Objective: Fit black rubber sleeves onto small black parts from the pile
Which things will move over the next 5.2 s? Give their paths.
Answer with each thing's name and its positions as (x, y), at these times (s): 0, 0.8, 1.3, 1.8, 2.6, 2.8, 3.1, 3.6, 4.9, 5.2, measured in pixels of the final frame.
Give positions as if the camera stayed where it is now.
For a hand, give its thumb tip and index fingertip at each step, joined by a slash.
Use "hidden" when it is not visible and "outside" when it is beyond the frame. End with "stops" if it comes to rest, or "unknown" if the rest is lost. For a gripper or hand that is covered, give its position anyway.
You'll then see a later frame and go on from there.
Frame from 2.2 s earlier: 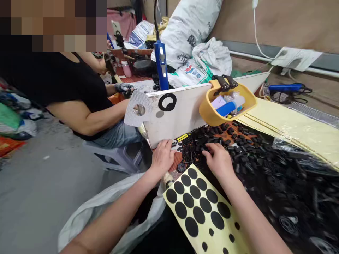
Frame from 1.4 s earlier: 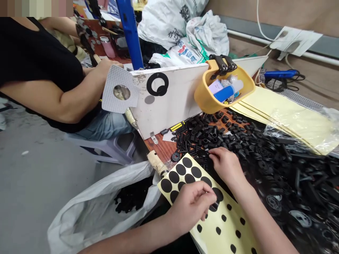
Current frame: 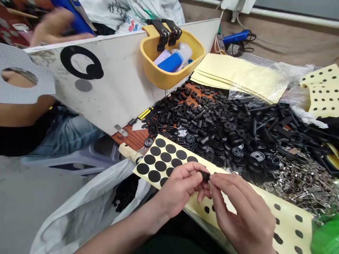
black rubber sleeve: (204, 176) (211, 183) (210, 182) (208, 181) (205, 173) (204, 172) (202, 171) (202, 174) (131, 130) (135, 124)
small black plastic pin: (210, 179) (220, 187) (219, 186) (216, 184) (214, 177) (212, 175) (209, 173) (209, 176) hidden hidden
left hand: (208, 174)/(208, 175) (212, 185)/(218, 186) (211, 183)/(217, 183) (209, 184)/(214, 183) (210, 173)/(210, 173) (209, 171)/(209, 171) (206, 171)/(207, 169) (205, 176)/(207, 175) (132, 131)/(133, 129) (134, 126)/(132, 127)
right hand: (215, 185)/(210, 184) (221, 189)/(220, 191) (221, 191)/(219, 191) (218, 187)/(217, 191) (211, 180)/(212, 179) (214, 180)/(214, 174) (213, 177)/(210, 175) (209, 177)/(207, 179) unknown

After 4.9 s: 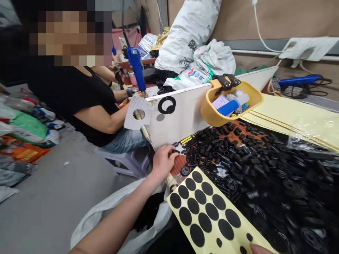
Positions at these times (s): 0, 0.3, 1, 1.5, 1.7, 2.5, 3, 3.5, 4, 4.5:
black rubber sleeve: hidden hidden hidden (200, 185) (205, 194) (234, 224) (239, 232) (240, 233) (240, 231) (235, 223)
small black plastic pin: hidden hidden hidden hidden hidden (254, 240) (251, 241) (253, 241) (254, 243) (245, 232)
left hand: (175, 153)/(176, 152) (177, 150)/(175, 150) (190, 162)/(190, 159) (208, 185)/(209, 185) (212, 199)/(208, 193) (236, 224)/(238, 226) (248, 240)/(247, 235) (248, 244)/(248, 239) (248, 238)/(247, 234) (247, 233)/(244, 229)

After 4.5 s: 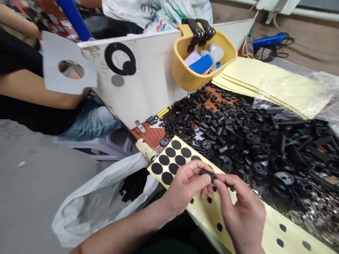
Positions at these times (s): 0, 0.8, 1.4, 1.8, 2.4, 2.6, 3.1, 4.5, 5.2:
black rubber sleeve: (207, 174) (156, 125) stops
black rubber sleeve: hidden hidden (196, 142) (183, 169) (196, 169) (195, 168) (204, 171) (220, 180) (228, 193)
small black plastic pin: hidden hidden hidden hidden hidden hidden (200, 140) (228, 185) (237, 199)
left hand: (216, 178)/(214, 176) (155, 129)/(156, 128) (155, 137)/(157, 137) (188, 171)/(191, 169) (201, 172)/(203, 171) (201, 173)/(203, 171) (208, 177)/(210, 173) (229, 183)/(227, 180) (235, 201)/(238, 196)
right hand: (220, 183)/(217, 183) (199, 174)/(196, 177) (194, 143)/(193, 142) (191, 168)/(190, 170) (201, 142)/(196, 145) (203, 144)/(198, 148) (206, 142)/(201, 145) (232, 187)/(227, 192) (238, 197)/(235, 214)

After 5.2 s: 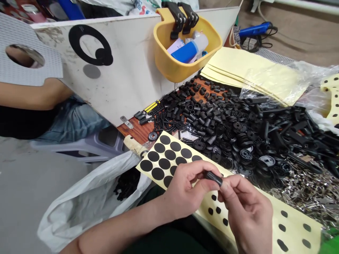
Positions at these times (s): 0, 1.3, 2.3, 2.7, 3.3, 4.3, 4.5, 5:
black rubber sleeve: (213, 178) (208, 176) (206, 174) (199, 165) (199, 166) (197, 164) (197, 164) (175, 148)
small black plastic pin: (221, 183) (217, 180) (216, 178) (209, 171) (208, 169) (208, 168) (208, 168) (187, 152)
left hand: (219, 184)/(222, 179) (216, 182)/(215, 179) (213, 180)/(215, 175) (209, 167)/(208, 165) (208, 165)/(206, 166) (207, 170)/(207, 165) (207, 170)/(207, 165) (181, 148)/(182, 147)
right hand: (222, 181)/(220, 196) (220, 182)/(215, 194) (216, 179)/(216, 189) (209, 174)/(206, 177) (211, 170)/(208, 173) (211, 169)/(207, 175) (212, 170)/(208, 175) (209, 166)/(210, 160)

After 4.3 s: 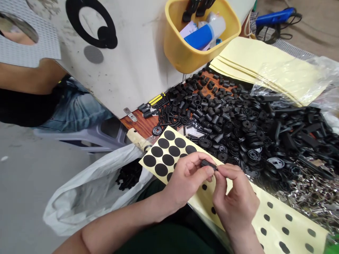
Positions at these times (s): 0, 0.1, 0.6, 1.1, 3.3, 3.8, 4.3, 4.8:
black rubber sleeve: (208, 164) (209, 165) (187, 148) (149, 120) (150, 117) stops
black rubber sleeve: hidden hidden hidden hidden (213, 127) (229, 172) (226, 178) (227, 179)
small black plastic pin: (217, 169) (217, 168) (195, 150) hidden hidden hidden hidden hidden
small black plastic pin: hidden hidden hidden hidden (246, 173) (239, 178) (234, 181) (236, 184)
left hand: (215, 170)/(216, 165) (216, 171)/(216, 165) (189, 146)/(189, 144) (151, 123)/(148, 120) (212, 132)/(217, 126) (242, 177)/(235, 170) (236, 182)/(232, 179) (235, 184)/(235, 181)
right hand: (220, 170)/(216, 175) (220, 170)/(217, 176) (217, 166)/(217, 159) (198, 164)/(200, 167) (252, 182)/(248, 175) (246, 181)/(242, 179) (239, 182)/(236, 187) (237, 184)/(236, 190)

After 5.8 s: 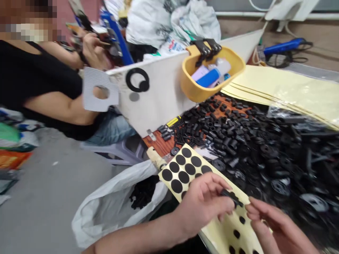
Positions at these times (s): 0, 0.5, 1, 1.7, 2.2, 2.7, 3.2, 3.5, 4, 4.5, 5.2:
black rubber sleeve: (229, 196) (201, 183) (166, 141) stops
black rubber sleeve: hidden hidden hidden hidden hidden hidden (233, 158) (261, 198) (254, 212) (246, 217) (243, 213)
small black plastic pin: (239, 204) (207, 186) hidden hidden hidden hidden hidden hidden hidden hidden hidden
small black plastic pin: hidden hidden hidden (205, 142) (261, 174) (266, 223) (251, 219) (294, 223) (268, 221) (260, 225) (256, 223)
left hand: (237, 206)/(229, 191) (206, 185)/(198, 176) (167, 143)/(167, 142) (160, 144)/(161, 145) (199, 158)/(201, 163) (221, 169)/(222, 163) (236, 164)/(236, 163) (259, 206)/(265, 198) (263, 230)/(270, 219) (252, 226)/(255, 221) (252, 223)/(249, 217)

